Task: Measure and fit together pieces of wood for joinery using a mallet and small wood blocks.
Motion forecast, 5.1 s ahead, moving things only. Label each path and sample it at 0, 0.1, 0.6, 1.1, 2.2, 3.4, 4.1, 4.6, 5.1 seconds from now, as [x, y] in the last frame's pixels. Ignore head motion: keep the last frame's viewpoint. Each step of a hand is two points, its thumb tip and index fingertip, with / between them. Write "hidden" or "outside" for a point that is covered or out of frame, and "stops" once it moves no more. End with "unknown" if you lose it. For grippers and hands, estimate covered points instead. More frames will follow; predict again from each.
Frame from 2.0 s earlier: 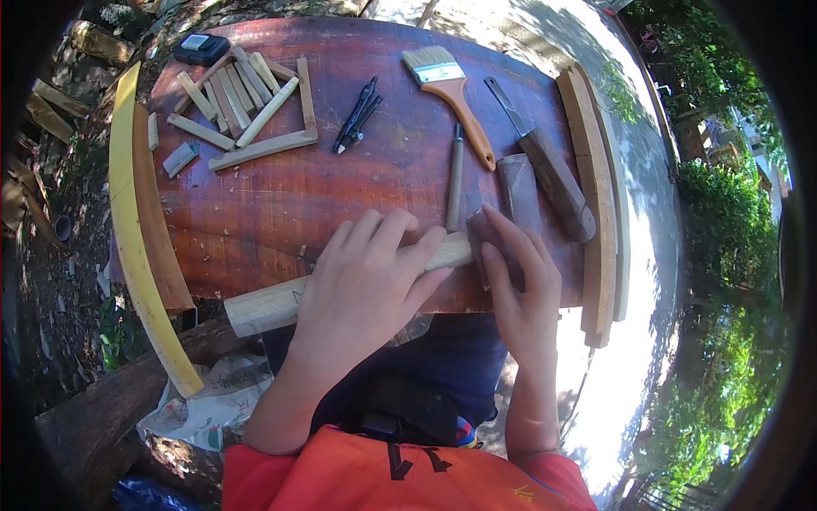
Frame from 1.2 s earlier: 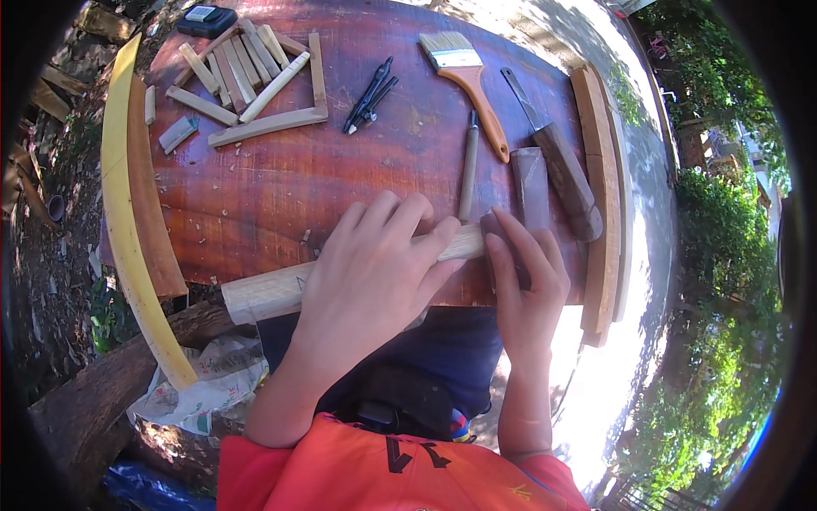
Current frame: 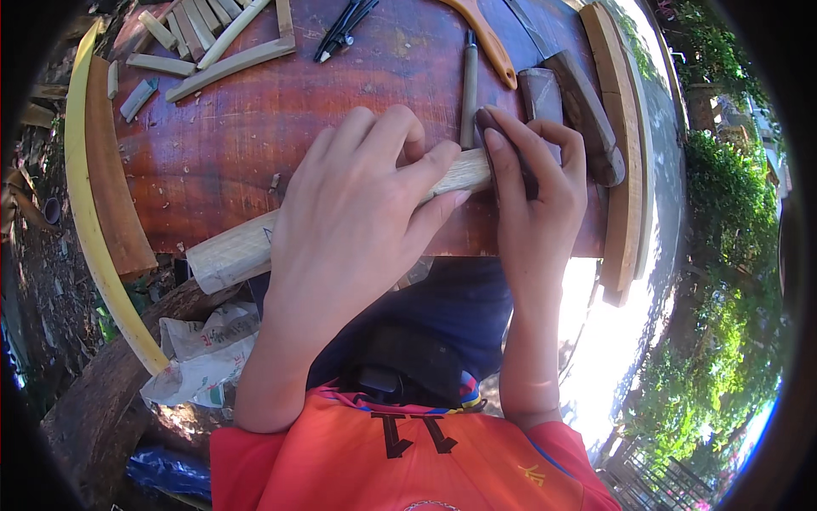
folded brown sandpaper: [499, 146] [500, 157] [503, 159] [494, 144] [501, 168] [538, 236] [490, 149] [497, 174] [502, 161]
left hand: [455, 196]/[452, 151] [452, 195]/[449, 148] [457, 200]/[457, 157] [450, 194]/[449, 148] [446, 187]/[443, 137] [449, 194]/[443, 146] [441, 185]/[434, 139] [444, 182]/[441, 141] [447, 195]/[456, 150]
right hand: [501, 149]/[504, 121] [502, 159]/[505, 132] [505, 163]/[509, 136] [497, 145]/[497, 120] [503, 163]/[504, 139] [525, 230]/[532, 199] [495, 152]/[500, 126] [510, 166]/[512, 142] [510, 153]/[513, 127]

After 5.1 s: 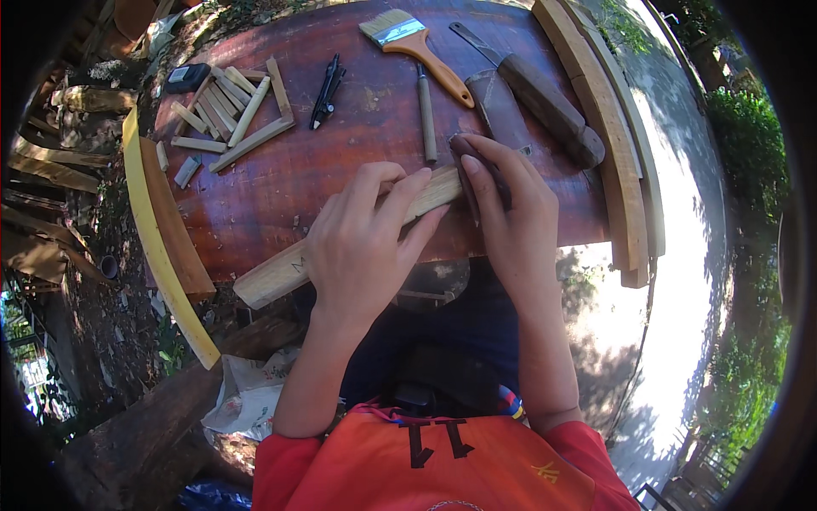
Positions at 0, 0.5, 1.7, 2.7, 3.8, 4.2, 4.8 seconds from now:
folded brown sandpaper: [470, 172] [462, 159] [468, 176] [467, 153] [462, 193] [458, 186] [461, 175]
left hand: [434, 212]/[427, 173] [439, 209]/[423, 172] [446, 213]/[427, 178] [452, 210]/[434, 173] [442, 219]/[426, 183] stops
right hand: [473, 163]/[473, 140] [465, 154]/[463, 132] [473, 161]/[464, 143] [480, 151]/[472, 132] [474, 191]/[472, 162] [468, 191]/[466, 162] [468, 183]/[472, 156]

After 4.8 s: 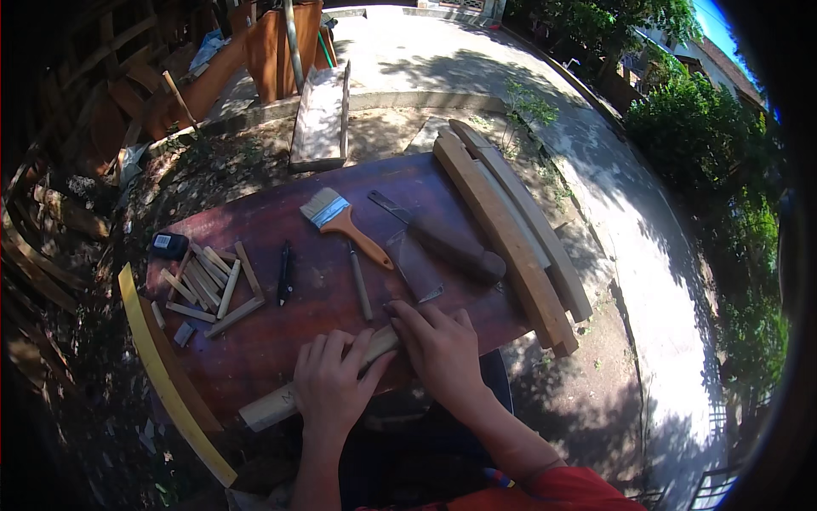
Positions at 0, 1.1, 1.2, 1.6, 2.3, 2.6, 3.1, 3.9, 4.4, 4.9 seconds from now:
folded brown sandpaper: [397, 322] [388, 311] [383, 311] [388, 309] [397, 318] stops
right hand: [404, 326]/[402, 305] [398, 306]/[401, 293] [399, 308]/[401, 294] [396, 306]/[399, 290] [404, 323]/[405, 303] stops

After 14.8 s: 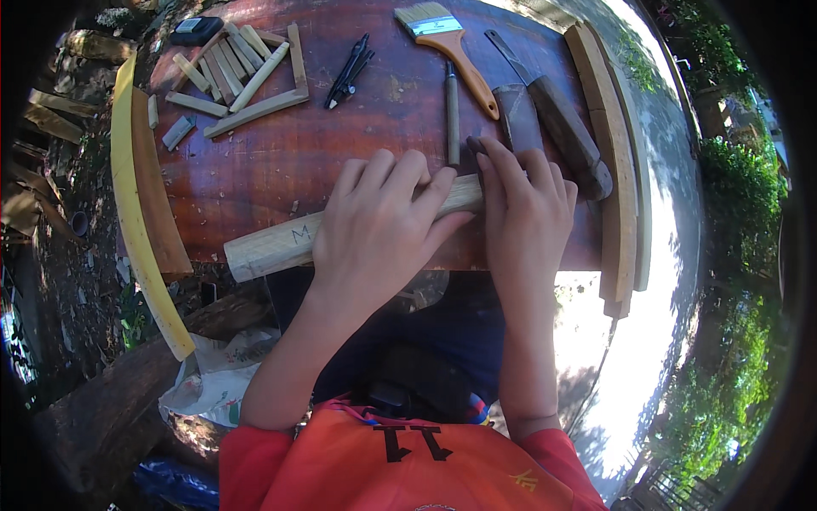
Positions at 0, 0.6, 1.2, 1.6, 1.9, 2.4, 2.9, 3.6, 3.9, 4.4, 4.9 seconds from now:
folded brown sandpaper: [480, 157] [484, 179] [483, 167] [479, 167] [472, 166] [471, 161] [473, 175] [473, 160] [469, 158] [475, 168] [486, 183]
right hand: [494, 169]/[495, 147] [495, 184]/[500, 162] [495, 171]/[497, 154] [490, 174]/[495, 156] [486, 175]/[492, 156] [485, 168]/[490, 151] [483, 180]/[489, 159] [481, 176]/[488, 154] [477, 179]/[482, 157] [491, 172]/[489, 153] [496, 182]/[495, 166]

